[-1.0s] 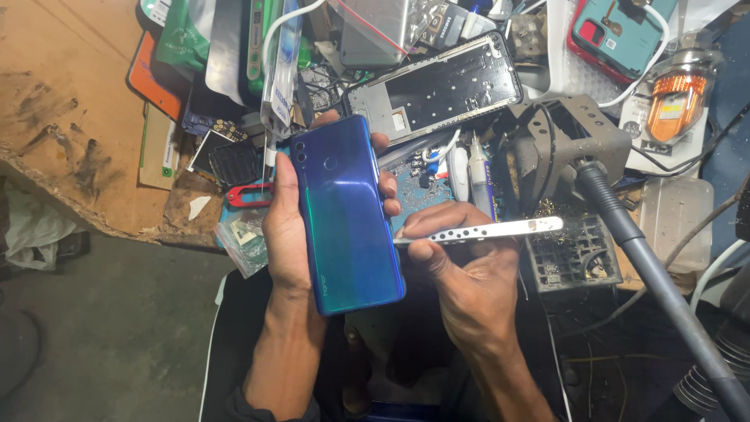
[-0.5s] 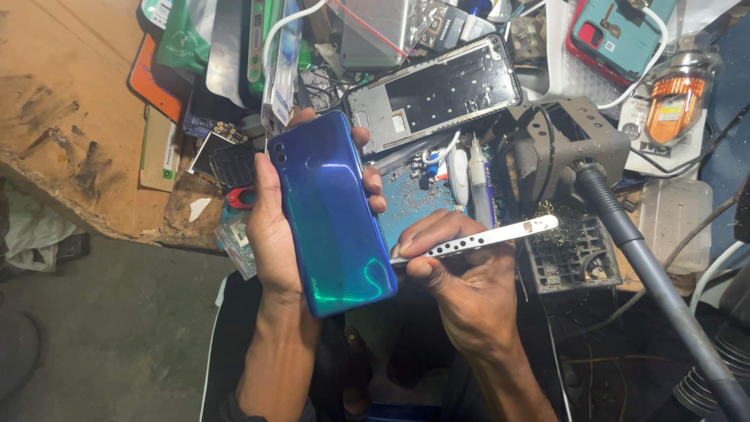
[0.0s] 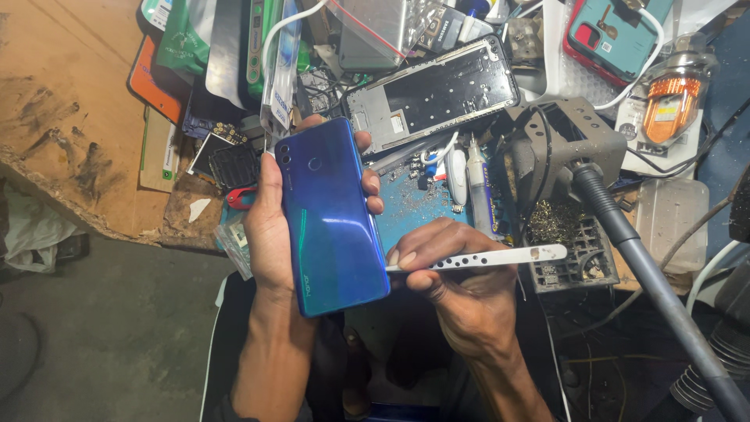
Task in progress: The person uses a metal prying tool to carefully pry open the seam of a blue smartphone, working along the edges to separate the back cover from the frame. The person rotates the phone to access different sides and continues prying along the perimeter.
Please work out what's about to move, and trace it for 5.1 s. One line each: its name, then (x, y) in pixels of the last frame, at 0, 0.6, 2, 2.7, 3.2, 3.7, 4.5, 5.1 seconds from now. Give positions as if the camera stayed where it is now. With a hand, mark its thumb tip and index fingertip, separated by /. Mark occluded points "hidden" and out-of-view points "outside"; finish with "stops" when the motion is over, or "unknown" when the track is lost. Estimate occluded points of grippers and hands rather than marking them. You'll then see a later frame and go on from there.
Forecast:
blue smartphone: (332, 217) (317, 212) (314, 211) (309, 208) stops
perforated metal tweezers: (479, 260) (472, 261) (472, 302) (474, 267) (480, 273) (471, 294) (468, 298) (462, 298)
left hand: (260, 155)/(319, 119) (234, 158)/(288, 115) (224, 182)/(267, 132) (220, 179)/(261, 130) (225, 177)/(266, 128) (224, 179)/(264, 131) stops
right hand: (411, 280)/(412, 268) (402, 276)/(404, 269) (397, 266)/(405, 262) (417, 257)/(419, 247) (421, 262)/(422, 253) (413, 268)/(415, 263) (415, 273)/(417, 271) (408, 275)/(413, 275)

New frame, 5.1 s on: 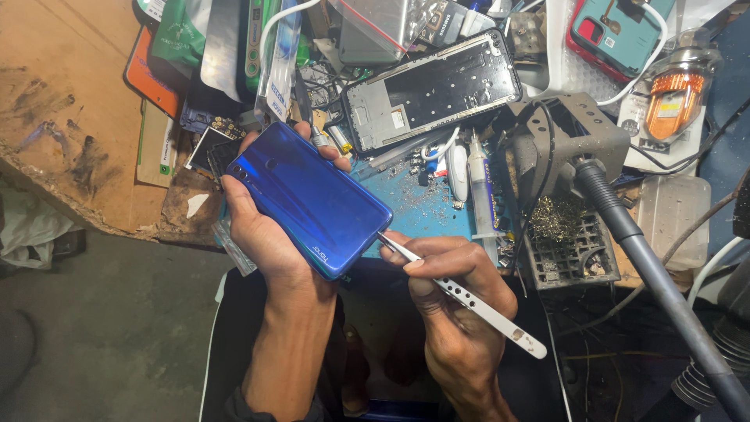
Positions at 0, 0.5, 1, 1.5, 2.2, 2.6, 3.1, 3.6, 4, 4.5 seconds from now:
perforated metal tweezers: (463, 295) (472, 282) (466, 285) (455, 301) (461, 290) (445, 320) (442, 324) (438, 325) (438, 323) (409, 350)
right hand: (408, 272)/(413, 273) (426, 254)/(424, 249) (419, 261)/(422, 252) (405, 276)/(413, 264) (420, 269)/(421, 265) (389, 292)/(402, 278) (382, 298)/(398, 281) (378, 301)/(394, 289) (375, 304)/(392, 286) (341, 345)/(361, 323)

